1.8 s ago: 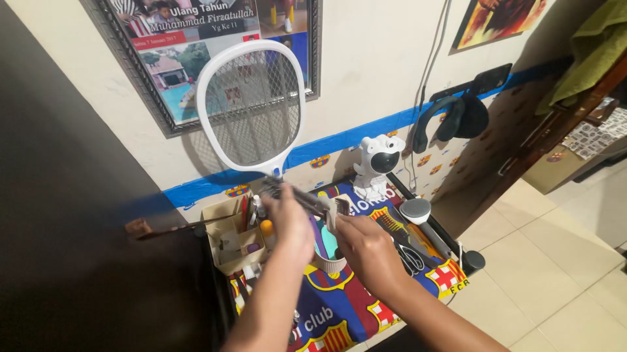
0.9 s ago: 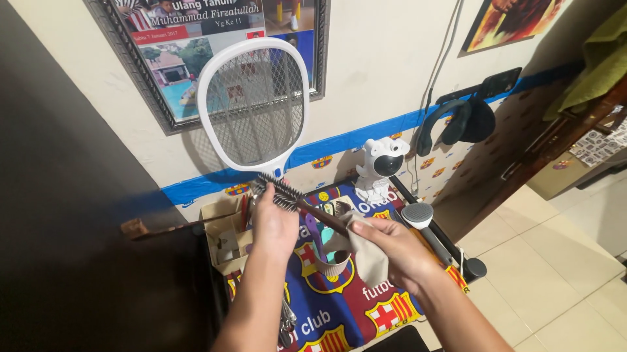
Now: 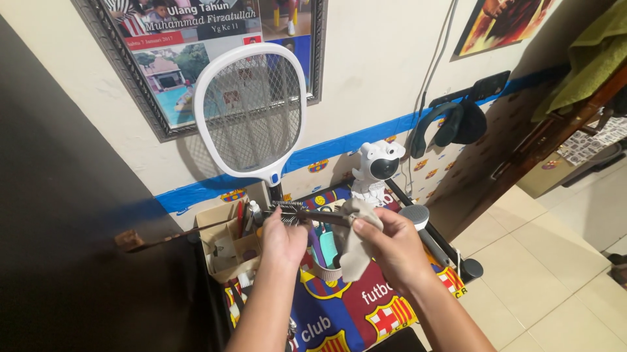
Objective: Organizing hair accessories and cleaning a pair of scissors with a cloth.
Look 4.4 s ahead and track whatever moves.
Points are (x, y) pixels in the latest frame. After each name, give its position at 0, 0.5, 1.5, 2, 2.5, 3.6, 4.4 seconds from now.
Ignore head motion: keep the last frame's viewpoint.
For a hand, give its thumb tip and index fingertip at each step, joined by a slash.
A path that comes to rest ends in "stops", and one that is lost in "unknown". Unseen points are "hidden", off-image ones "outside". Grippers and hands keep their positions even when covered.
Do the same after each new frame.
round bristle hairbrush: (308, 215) (298, 208) (323, 211) (320, 211) (326, 215) (350, 181) (361, 164)
beige cleaning cloth: (357, 240) (367, 235) (360, 292) (355, 256) (355, 240) (391, 214) (376, 157)
left hand: (277, 207)/(289, 197) (265, 191)/(251, 192) (300, 186)/(300, 174) (308, 193)/(294, 188) (313, 201)/(296, 198) (348, 161)/(335, 155) (359, 144)/(345, 142)
right hand: (359, 224)/(355, 220) (358, 231)/(356, 234) (362, 260)/(359, 272) (347, 245)/(355, 250) (350, 251)/(358, 248) (410, 189)/(405, 191) (390, 126)/(387, 120)

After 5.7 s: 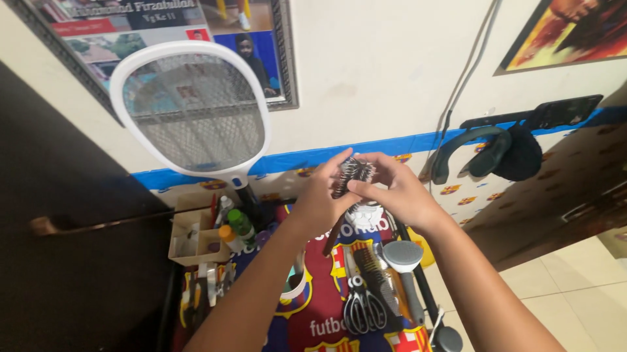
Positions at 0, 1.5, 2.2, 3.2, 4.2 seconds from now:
round bristle hairbrush: (347, 191) (312, 254) (315, 256) (327, 255) (327, 255)
left hand: (363, 196)/(351, 151) (272, 235)/(272, 229) (273, 236)/(272, 230) (277, 237)/(273, 226) (361, 319)/(368, 277)
right hand: (353, 186)/(354, 161) (299, 257)/(311, 229) (305, 256)/(312, 240) (327, 250)/(341, 235) (382, 317)/(403, 282)

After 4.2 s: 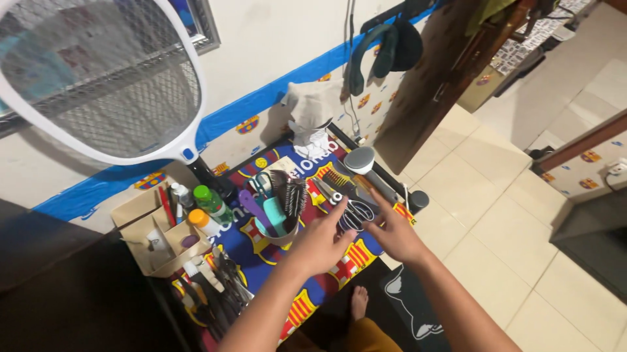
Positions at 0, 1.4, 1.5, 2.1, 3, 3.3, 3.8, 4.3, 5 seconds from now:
round bristle hairbrush: (293, 203) (305, 201) (304, 197) (370, 117) outside outside outside outside outside
ribbed cup of combs and scissors: (280, 227) (291, 222) (290, 219) (334, 157) outside outside outside outside outside
purple comb: (255, 210) (269, 205) (268, 202) (313, 112) outside outside outside outside outside
left hand: (354, 234)/(344, 197) (299, 230)/(272, 205) (298, 227)/(272, 202) (339, 162)/(311, 123) outside outside outside outside outside
right hand: (366, 227)/(373, 189) (308, 227)/(303, 210) (305, 225)/(301, 209) (352, 160)/(347, 141) outside outside outside outside outside

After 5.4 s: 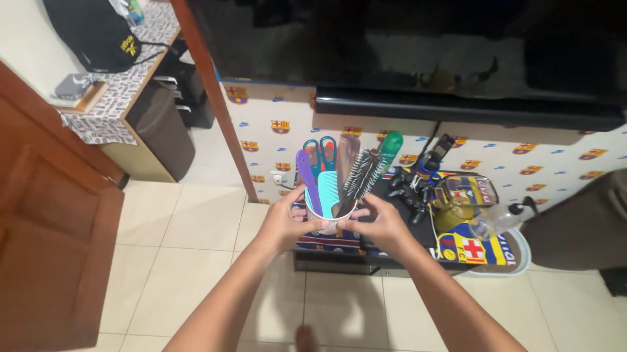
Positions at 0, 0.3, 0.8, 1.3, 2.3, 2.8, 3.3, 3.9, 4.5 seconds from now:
round bristle hairbrush: (359, 181) (347, 188) (338, 201) (337, 209) (355, 200) (366, 194) stops
ribbed cup of combs and scissors: (330, 211) (324, 205) (321, 213) (320, 219) (331, 215) stops
purple comb: (309, 180) (308, 183) (308, 197) (309, 204) (324, 197) stops
green drinking glass: (454, 215) (454, 215) (454, 215) (454, 215) (454, 215) (454, 215) (482, 214) (494, 201) (511, 155)
left hand: (324, 224)/(310, 182) (319, 216)/(314, 186) (315, 222)/(306, 198) (317, 228)/(308, 202) (399, 198)/(398, 184) (475, 228)/(465, 198) (487, 226)/(479, 200) (510, 215)/(495, 186) (547, 168)/(516, 136)
right hand: (342, 226)/(346, 206) (333, 217)/(336, 203) (328, 223)/(329, 210) (326, 231)/(329, 220) (432, 230)/(433, 229) (487, 217)/(491, 205) (490, 211)/(487, 207) (514, 190)/(512, 190) (542, 134)/(542, 137)

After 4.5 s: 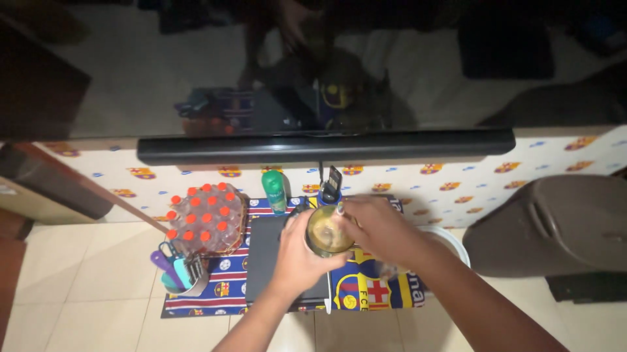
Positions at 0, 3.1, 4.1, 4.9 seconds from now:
green drinking glass: (329, 232) outside (370, 258) (370, 256)
left hand: (349, 258)/(324, 214) outside (386, 274)/(367, 237) (380, 274)/(360, 237)
right hand: (336, 221)/(345, 219) outside (395, 286)/(396, 262) (393, 290)/(392, 275)

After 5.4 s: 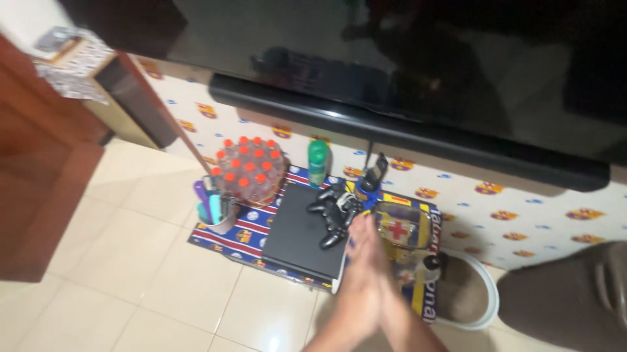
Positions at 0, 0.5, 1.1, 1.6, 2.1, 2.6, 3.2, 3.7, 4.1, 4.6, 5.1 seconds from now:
ribbed cup of combs and scissors: (218, 216) (218, 216) (218, 216) (218, 216) (218, 216) (233, 205) (237, 216) (237, 216) (237, 216) hidden hidden
left hand: (374, 253)/(369, 225) (161, 241)/(206, 195) outside/(39, 301) (93, 214)/(149, 217) (154, 191)/(184, 201) (205, 194)/(200, 191) (202, 220)/(198, 194) (144, 199)/(127, 165) outside unknown
right hand: (374, 219)/(357, 218) (162, 297)/(176, 227) (92, 237)/(58, 234) (235, 203)/(232, 213) (254, 184)/(254, 198) (245, 194)/(253, 195) (236, 220)/(237, 192) (189, 187)/(194, 160) outside unknown

